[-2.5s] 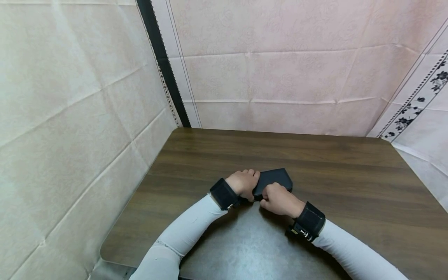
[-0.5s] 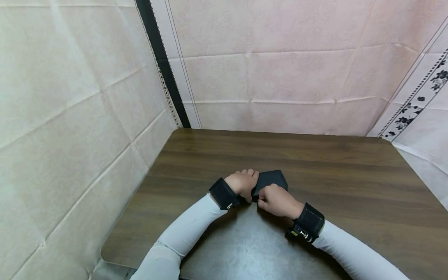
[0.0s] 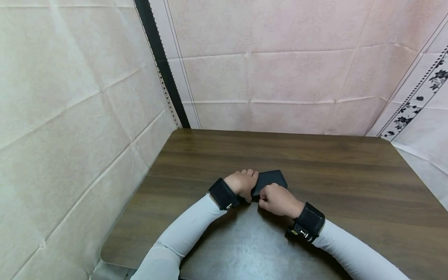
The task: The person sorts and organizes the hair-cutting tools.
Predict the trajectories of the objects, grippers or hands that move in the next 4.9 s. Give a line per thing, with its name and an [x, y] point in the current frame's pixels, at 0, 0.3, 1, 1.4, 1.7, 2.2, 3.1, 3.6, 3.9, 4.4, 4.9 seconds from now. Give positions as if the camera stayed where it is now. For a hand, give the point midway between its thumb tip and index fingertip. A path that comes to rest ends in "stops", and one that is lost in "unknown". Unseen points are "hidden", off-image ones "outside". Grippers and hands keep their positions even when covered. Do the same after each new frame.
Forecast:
black zippered tool case: [257, 187] [257, 187] [257, 187] [257, 187] [257, 187] [252, 187] [247, 189] stops

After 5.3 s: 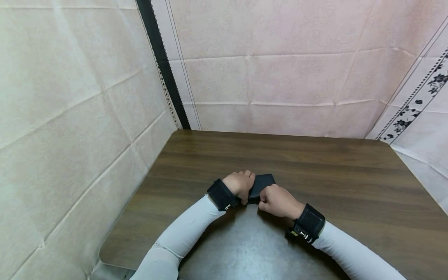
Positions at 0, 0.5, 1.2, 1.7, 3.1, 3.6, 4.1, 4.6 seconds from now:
left hand: [248, 190] [248, 190] [248, 190] [254, 189] [258, 189] stops

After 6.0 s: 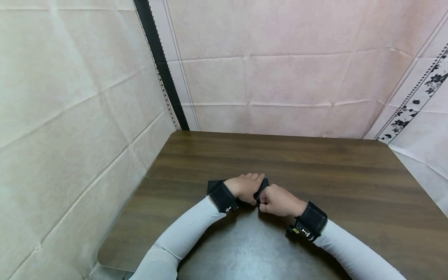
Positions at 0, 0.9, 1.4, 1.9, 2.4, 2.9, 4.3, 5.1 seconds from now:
left hand: [260, 189] [257, 190] [257, 191] [257, 191] [257, 191] [257, 191] [256, 199] [255, 199]

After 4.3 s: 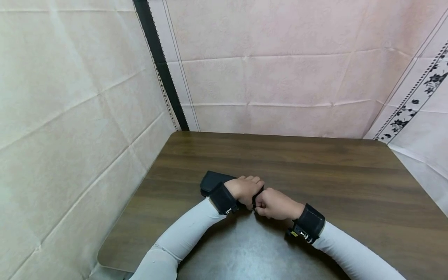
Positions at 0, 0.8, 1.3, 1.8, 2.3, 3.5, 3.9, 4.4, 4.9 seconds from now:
right hand: [258, 213] [260, 211] [261, 210] [262, 210] [262, 209] [264, 207] stops

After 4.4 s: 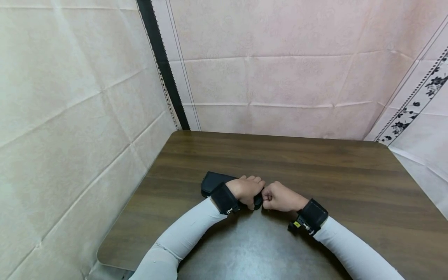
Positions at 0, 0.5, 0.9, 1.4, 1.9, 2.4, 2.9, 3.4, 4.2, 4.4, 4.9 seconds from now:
right hand: [266, 204] [264, 205] [263, 204] [264, 203] [263, 202] [265, 201] [265, 200] [264, 199] [266, 196] stops

